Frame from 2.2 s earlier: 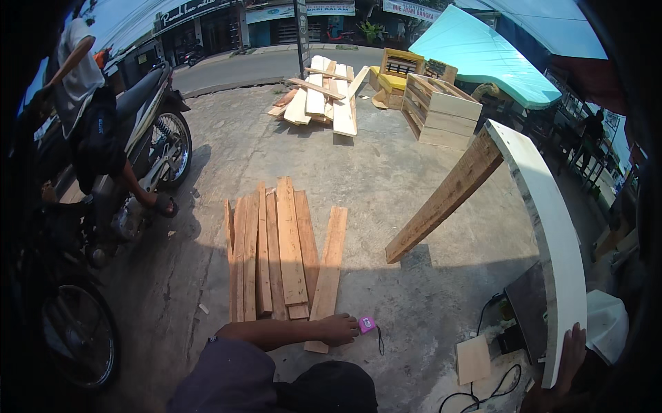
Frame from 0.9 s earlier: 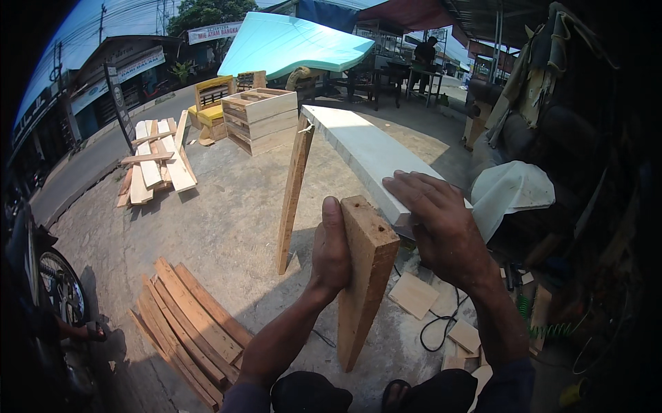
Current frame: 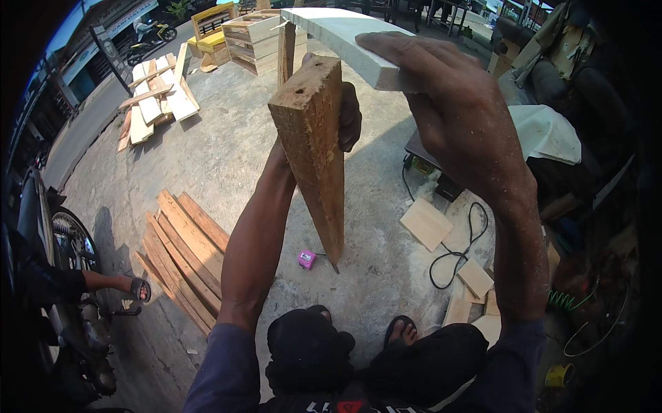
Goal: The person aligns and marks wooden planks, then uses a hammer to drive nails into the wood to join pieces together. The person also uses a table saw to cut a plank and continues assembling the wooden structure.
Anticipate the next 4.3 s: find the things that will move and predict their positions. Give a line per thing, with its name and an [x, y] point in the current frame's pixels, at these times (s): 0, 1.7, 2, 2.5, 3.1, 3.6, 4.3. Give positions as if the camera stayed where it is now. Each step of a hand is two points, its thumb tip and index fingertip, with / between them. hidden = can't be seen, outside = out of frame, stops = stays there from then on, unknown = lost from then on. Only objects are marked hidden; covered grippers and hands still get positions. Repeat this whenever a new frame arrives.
white board with attached wooden leg: [346, 33] [350, 25] [352, 19] [360, 18] [354, 19] [350, 18] [359, 17]
brown wooden plank: [319, 165] [363, 187] [366, 179] [373, 174] [394, 162] stops
left hand: [298, 66]/[338, 113] [337, 95]/[372, 99] [361, 82]/[388, 99] [377, 74]/[398, 93] [392, 78]/[404, 91] [395, 61]/[400, 67] [390, 56]/[405, 67]
right hand: [414, 80]/[369, 44] [433, 95]/[382, 57] [441, 89]/[394, 50] [448, 86]/[406, 48] [450, 82]/[417, 54] stops

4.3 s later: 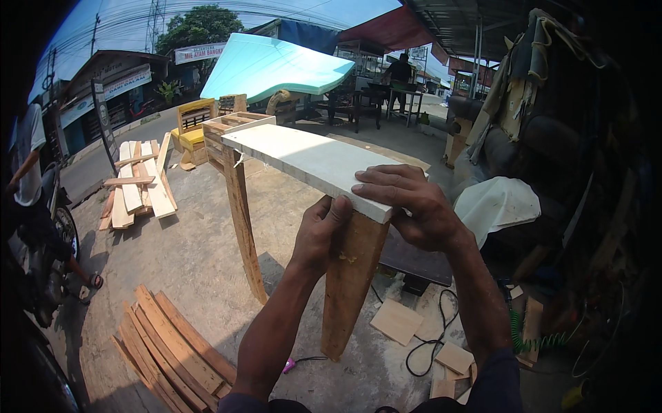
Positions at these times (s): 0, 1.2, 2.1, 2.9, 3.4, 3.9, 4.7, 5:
white board with attached wooden leg: [310, 158] [342, 163] [309, 148] [317, 145] [303, 146] [308, 149] [332, 159] [329, 160]
brown wooden plank: [350, 284] [334, 288] [343, 280] [354, 279] [343, 300] [337, 302] [353, 285] [351, 285]
metal nail: hidden hidden hidden [376, 200] [381, 178] [369, 178] [340, 189] [336, 192]
left hand: [336, 195]/[355, 195] [309, 181]/[298, 149] [375, 235]/[376, 205] [365, 196]/[369, 194] [379, 190]/[372, 190] [365, 191]/[360, 194] [348, 198]/[346, 195] [345, 199]/[345, 196]
right hand: [393, 206]/[357, 191] outside [472, 276]/[476, 272] [385, 184]/[385, 175] [395, 175]/[389, 165] [425, 336]/[430, 330] [436, 388]/[442, 387] [430, 397]/[436, 397]

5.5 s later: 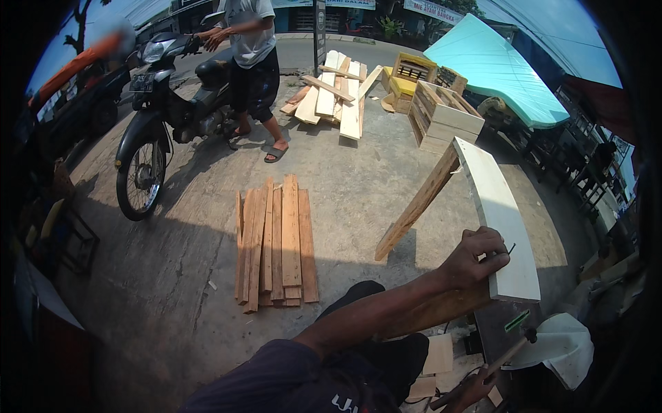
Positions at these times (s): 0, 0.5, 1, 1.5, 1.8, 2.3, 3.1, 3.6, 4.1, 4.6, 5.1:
white board with attached wooden leg: [501, 206] [505, 222] [507, 223] [506, 221] [505, 222] [503, 225] [490, 212] stops
metal nail: [511, 250] [512, 247] [516, 252] [514, 255] [507, 259] [495, 256] stops
claw hammer with wooden handle: [496, 367] [559, 319] [573, 260] [561, 267] [534, 306] [527, 309] [526, 304] [553, 326] [488, 350] [539, 273] [606, 259]
left hand: [504, 261]/[500, 260] [497, 258]/[499, 254] [497, 260]/[499, 253] [497, 261]/[498, 256] [492, 251]/[492, 244] [499, 212]/[485, 218] [485, 219]/[486, 222] [487, 219]/[486, 225] [485, 219]/[482, 224] [484, 219]/[482, 222] [480, 217]/[480, 220]
right hand: [488, 366]/[494, 366] [540, 346]/[554, 326] [561, 315]/[578, 278] [552, 322]/[567, 286] [538, 342]/[555, 308] [523, 349]/[541, 313] [529, 346]/[543, 310] [535, 359]/[558, 329] [492, 366]/[506, 349] [571, 308]/[581, 276] [579, 322]/[594, 290]

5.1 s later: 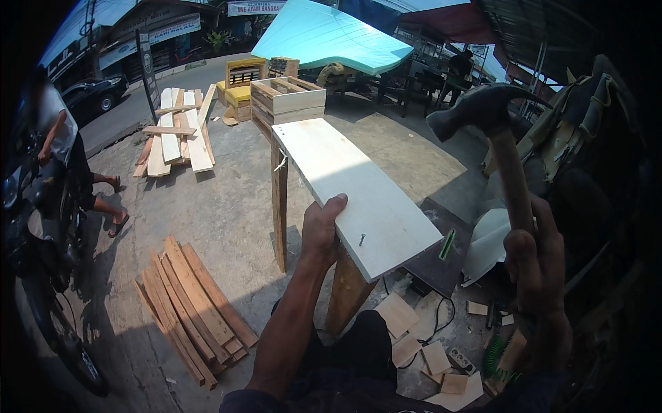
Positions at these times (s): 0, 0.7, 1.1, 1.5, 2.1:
claw hammer with wooden handle: [509, 170] [540, 160] [563, 177] [447, 301] [389, 382]
left hand: [342, 195]/[347, 193] [338, 199]/[345, 194] [339, 197]/[346, 194] [337, 196]/[344, 200] [315, 187]/[326, 193]
right hand: [510, 245]/[511, 204] [506, 240]/[510, 214] [482, 245]/[497, 223] [430, 315]/[433, 315] [425, 409]/[425, 409]

